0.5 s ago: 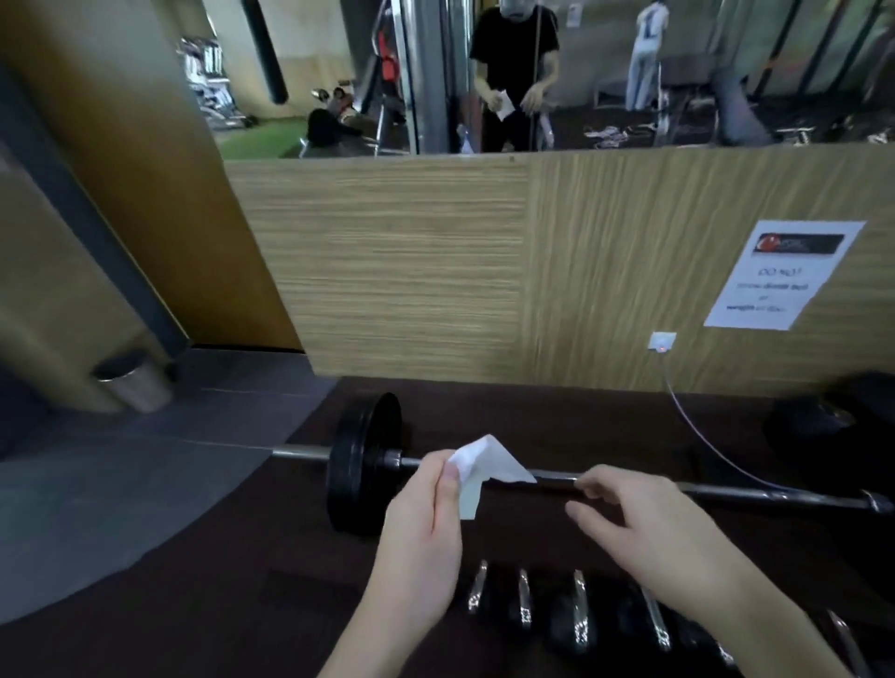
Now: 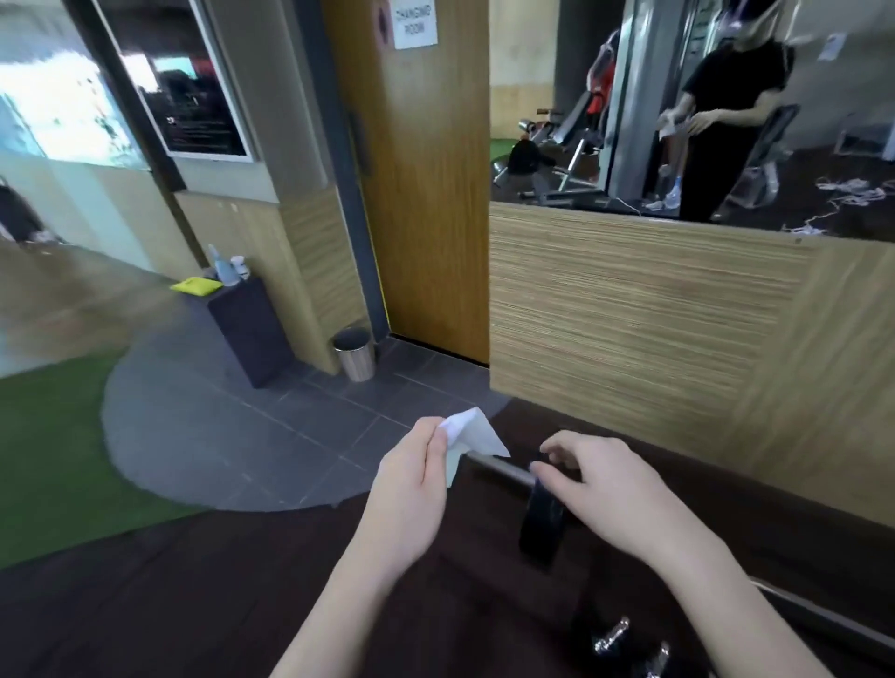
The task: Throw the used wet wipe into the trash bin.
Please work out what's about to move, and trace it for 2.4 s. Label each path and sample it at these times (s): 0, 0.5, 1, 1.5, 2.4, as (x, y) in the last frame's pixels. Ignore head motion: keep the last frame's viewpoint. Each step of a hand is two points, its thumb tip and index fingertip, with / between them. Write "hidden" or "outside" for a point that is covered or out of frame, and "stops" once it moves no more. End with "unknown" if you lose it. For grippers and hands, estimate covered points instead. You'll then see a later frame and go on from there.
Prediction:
white wet wipe: (470, 438) (284, 332) (210, 269) (237, 226) (320, 246)
left hand: (438, 429)/(462, 447) (261, 325)/(280, 337) (194, 263)/(202, 275) (229, 223)/(226, 228) (317, 241)/(320, 247)
right hand: (528, 464)/(536, 452) (312, 329)/(329, 333) (234, 270)/(247, 276) (258, 230)/(266, 236) (325, 218)/(331, 224)

